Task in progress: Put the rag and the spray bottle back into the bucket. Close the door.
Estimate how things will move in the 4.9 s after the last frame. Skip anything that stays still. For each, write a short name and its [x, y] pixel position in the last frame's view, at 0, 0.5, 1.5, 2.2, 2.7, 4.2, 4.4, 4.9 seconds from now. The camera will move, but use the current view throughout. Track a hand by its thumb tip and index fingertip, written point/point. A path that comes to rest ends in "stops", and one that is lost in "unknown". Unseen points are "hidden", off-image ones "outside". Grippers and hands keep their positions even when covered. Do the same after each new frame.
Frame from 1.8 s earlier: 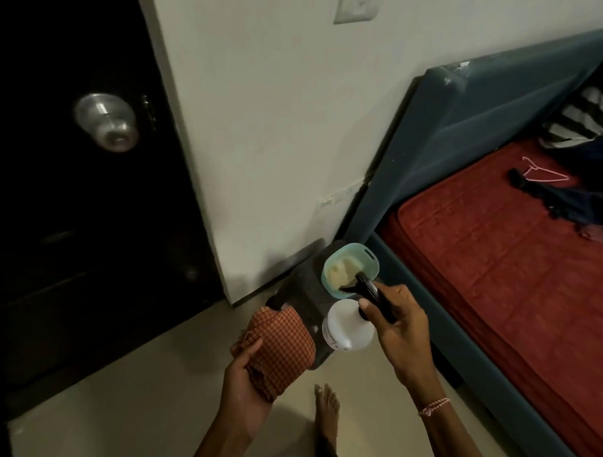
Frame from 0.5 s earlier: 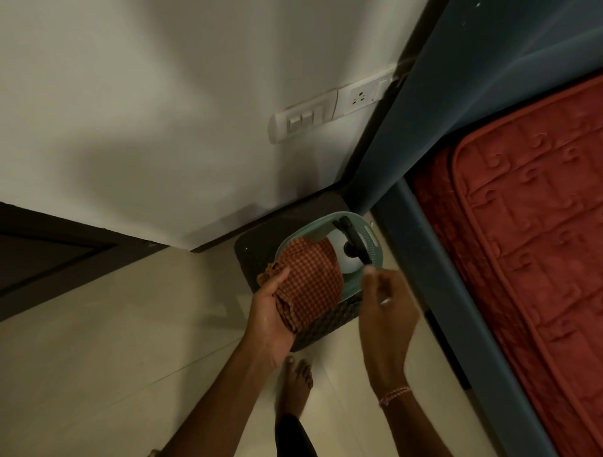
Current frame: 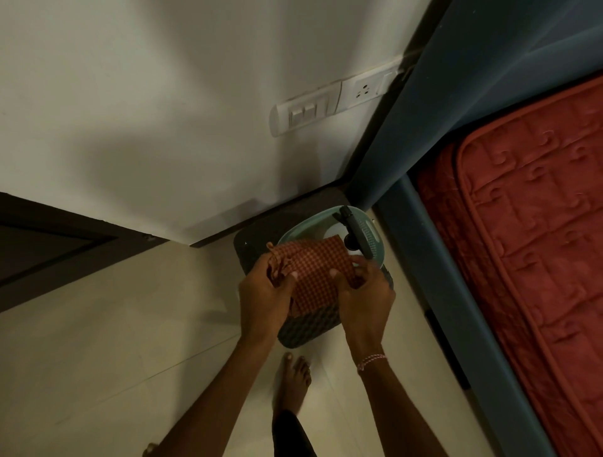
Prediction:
red checkered rag: [312, 271] [307, 274] [299, 257] [304, 263] stops
left hand: [294, 271]/[285, 254] [299, 269]/[294, 253] [250, 311]/[231, 271] unknown
right hand: [336, 270]/[350, 259] [322, 286]/[321, 277] [282, 301]/[290, 270] unknown

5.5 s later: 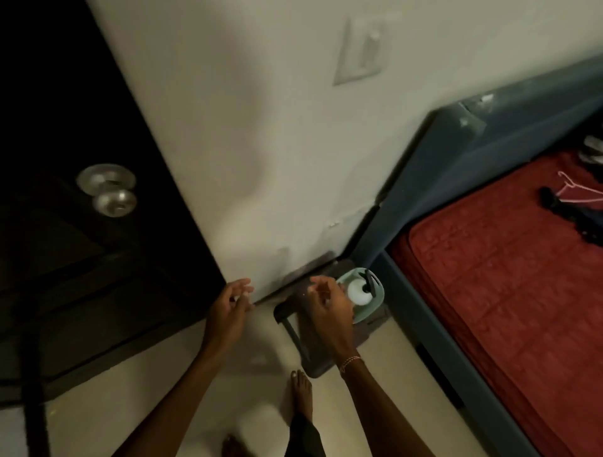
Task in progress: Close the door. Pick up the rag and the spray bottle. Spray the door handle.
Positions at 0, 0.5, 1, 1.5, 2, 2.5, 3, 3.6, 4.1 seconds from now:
red checkered rag: [342, 302] [342, 302] [345, 291] [345, 294] [315, 312] [271, 292] [107, 299] [105, 292] [105, 292]
white spray bottle with black trigger: [361, 290] [361, 290] [361, 290] [361, 290] [360, 291] [330, 294] [184, 313] [168, 296] [168, 285]
left hand: [251, 299]/[258, 287] [334, 311]/[338, 306] [335, 304]/[337, 300] [349, 297]/[341, 292] [318, 313]/[311, 305] [274, 295]/[268, 281] [96, 312]/[94, 295] [87, 305]/[86, 295] [89, 305]/[88, 296]
right hand: [318, 291]/[316, 285] [354, 312]/[357, 302] [350, 304]/[354, 300] [379, 291]/[381, 290] [361, 282]/[365, 275] [329, 248]/[323, 246] [128, 237]/[129, 257] [107, 216]/[116, 233] [105, 203]/[115, 218]

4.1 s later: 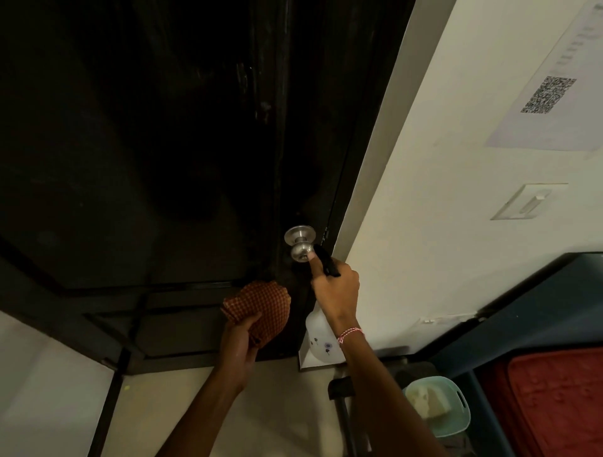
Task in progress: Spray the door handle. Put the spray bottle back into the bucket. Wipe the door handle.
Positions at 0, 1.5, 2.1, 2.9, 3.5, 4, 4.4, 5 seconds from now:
red checkered rag: [259, 310] [384, 369] [314, 309] [301, 238] [309, 239] [318, 268] [311, 241] [317, 237]
white spray bottle with black trigger: [324, 325] [436, 411] stops
left hand: [258, 317]/[250, 308] [387, 366]/[377, 360] [307, 297]/[305, 288] [271, 241]/[270, 235] [321, 255]/[300, 237] [297, 266]/[317, 250] [317, 249]/[297, 236] [320, 250]/[307, 234]
right hand: [310, 255]/[310, 266] [460, 397]/[473, 398] [329, 309]/[340, 291] [287, 242]/[312, 237] [352, 250]/[347, 247] [367, 306]/[367, 298] [370, 300]/[369, 294] [353, 283]/[356, 274]

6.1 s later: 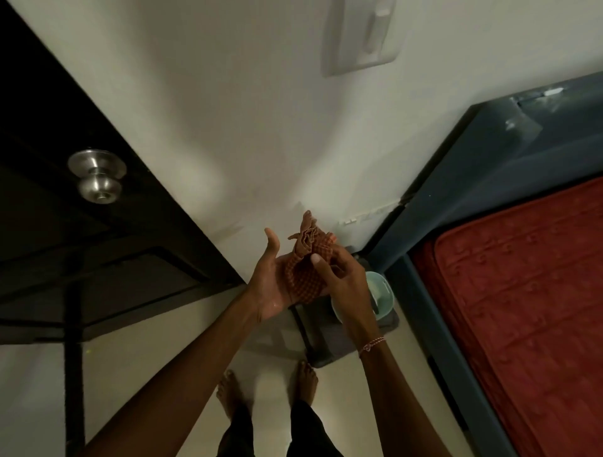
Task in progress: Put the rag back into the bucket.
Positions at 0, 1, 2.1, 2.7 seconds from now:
red checkered rag: [308, 262] [354, 308] [345, 310] [347, 312]
left hand: [277, 229]/[325, 250] [341, 300]/[341, 290] [343, 303]/[351, 296] [345, 307]/[350, 302]
right hand: [319, 256]/[318, 247] [365, 315]/[370, 303] [345, 320]/[349, 312] [348, 315]/[349, 312]

